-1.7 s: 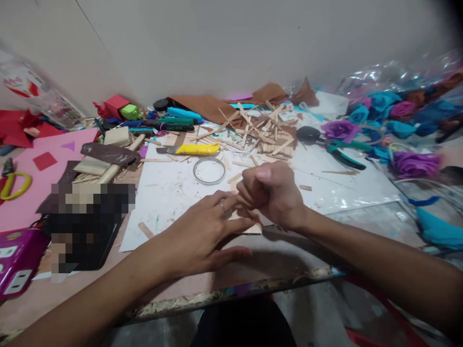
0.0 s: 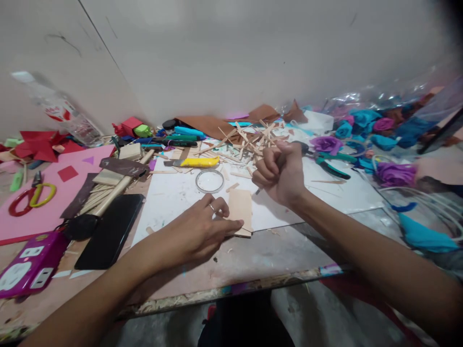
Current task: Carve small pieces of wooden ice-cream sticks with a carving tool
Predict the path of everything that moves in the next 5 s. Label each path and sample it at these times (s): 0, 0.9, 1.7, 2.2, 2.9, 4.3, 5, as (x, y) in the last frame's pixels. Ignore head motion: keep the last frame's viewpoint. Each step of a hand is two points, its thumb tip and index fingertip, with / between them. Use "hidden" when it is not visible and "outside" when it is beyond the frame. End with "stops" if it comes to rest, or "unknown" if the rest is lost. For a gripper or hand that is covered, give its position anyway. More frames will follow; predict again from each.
slim carving tool: (271, 174) (267, 183) (271, 175) (262, 177) (260, 184) (270, 181) (258, 194)
wooden ice-cream stick: (242, 232) (237, 226) (233, 220) (239, 217) stops
left hand: (222, 233)/(245, 228) (226, 212)/(230, 207) (219, 270)/(242, 228) (228, 275)/(250, 226) (236, 270)/(251, 227) (244, 268)/(255, 229) (243, 271)/(256, 229)
right hand: (277, 133)/(283, 172) (271, 144)/(279, 179) (279, 128)/(284, 172) (279, 133)/(273, 183) (269, 151)/(274, 194) (272, 140)/(278, 192) (264, 156)/(269, 202)

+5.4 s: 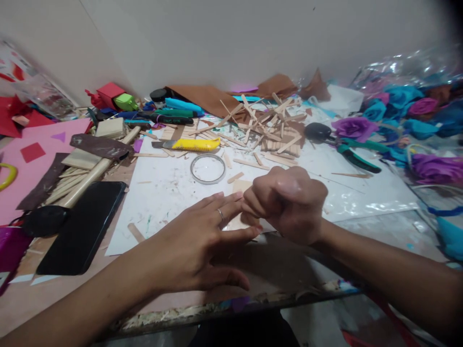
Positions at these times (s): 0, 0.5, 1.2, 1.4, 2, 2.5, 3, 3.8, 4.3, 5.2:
slim carving tool: (283, 194) (285, 192) (277, 203) (276, 202) (278, 187) (287, 175) (278, 187) (262, 201) (274, 197) (274, 206)
right hand: (270, 174)/(286, 216) (304, 143)/(307, 202) (292, 170)/(297, 211) (290, 176)/(297, 210) (299, 131)/(298, 193) (314, 111)/(308, 180) (314, 127)/(297, 194) (252, 163)/(280, 209) (286, 151)/(298, 203) (279, 178)/(296, 213)

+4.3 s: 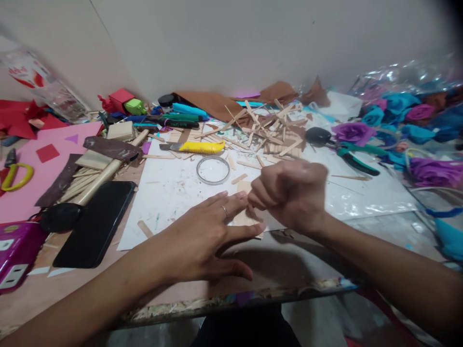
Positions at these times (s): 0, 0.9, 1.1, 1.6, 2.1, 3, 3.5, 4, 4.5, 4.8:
slim carving tool: (279, 193) (279, 201) (277, 202) (319, 162) (310, 164) (314, 163) (306, 169) (287, 174) (287, 176) (286, 179)
wooden ice-cream stick: (248, 217) (249, 220) (249, 220) (251, 217) (238, 209) (241, 207) (253, 223) (255, 213) stops
left hand: (252, 279)/(266, 230) (251, 279)/(265, 232) (252, 279)/(266, 233) (248, 259)/(263, 229) (232, 197)/(234, 197) (237, 189)/(226, 196) (256, 249)/(262, 230) (256, 268)/(270, 226) (261, 278)/(269, 226) (261, 274)/(269, 226)
right hand: (291, 151)/(300, 199) (284, 174)/(298, 209) (278, 178)/(293, 213) (357, 101)/(334, 172) (361, 90)/(325, 171) (385, 75)/(335, 171) (366, 89)/(326, 176) (303, 106)/(300, 177) (307, 105)/(302, 179) (303, 108)/(299, 180)

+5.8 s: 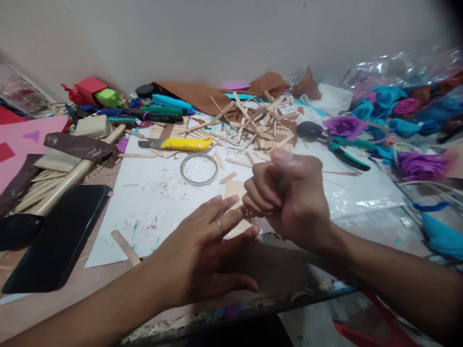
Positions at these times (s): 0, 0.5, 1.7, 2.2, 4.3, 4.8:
slim carving tool: (271, 193) hidden (294, 171) (289, 180) (273, 212) (268, 213)
left hand: (255, 287)/(258, 231) (259, 284)/(258, 232) (222, 232)/(237, 227) (222, 234)/(236, 228) unknown
right hand: (273, 126)/(282, 201) (249, 174)/(274, 215) (293, 120)/(302, 178) (351, 72)/(307, 183) (301, 137)/(292, 223) (282, 142)/(286, 225)

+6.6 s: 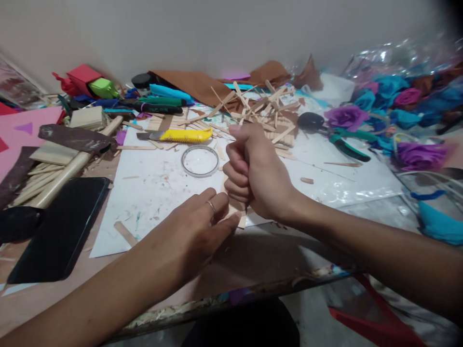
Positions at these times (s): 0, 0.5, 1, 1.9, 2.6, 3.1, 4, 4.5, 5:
slim carving tool: (247, 183) (269, 170) (260, 176) (243, 186) (261, 182) (259, 184) (260, 186) (258, 192) (281, 169)
right hand: (227, 100)/(251, 165) (266, 98)/(284, 158) (251, 116)/(276, 170) (210, 105)/(244, 165) (273, 83)/(273, 164) (290, 85)/(277, 164) (291, 83)/(277, 166) (286, 93)/(278, 177) (336, 56)/(301, 160)

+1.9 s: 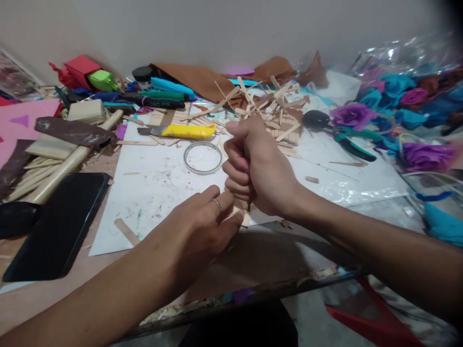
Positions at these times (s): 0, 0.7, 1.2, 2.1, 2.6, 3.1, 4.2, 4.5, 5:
slim carving tool: (250, 183) (268, 180) (265, 181) (267, 183) (266, 189) (290, 165) (284, 172) (273, 177) (264, 188)
wooden ice-cream stick: (244, 213) (247, 211) (247, 210) (248, 211) (246, 210) (250, 208) (242, 203) (245, 200) (240, 199)
left hand: (230, 219)/(232, 229) (227, 228)/(239, 226) (224, 226)/(241, 226) (227, 225)/(238, 228) (228, 226)/(235, 232) (234, 225)/(240, 224) (224, 215)/(236, 213) (220, 216)/(234, 215) (220, 216)/(233, 217)
right hand: (217, 96)/(250, 161) (286, 73)/(281, 160) (303, 76)/(284, 161) (305, 74)/(284, 163) (303, 82)/(285, 174) (357, 43)/(310, 157) (351, 47)/(300, 166) (337, 62)/(290, 165) (321, 97)/(275, 183)

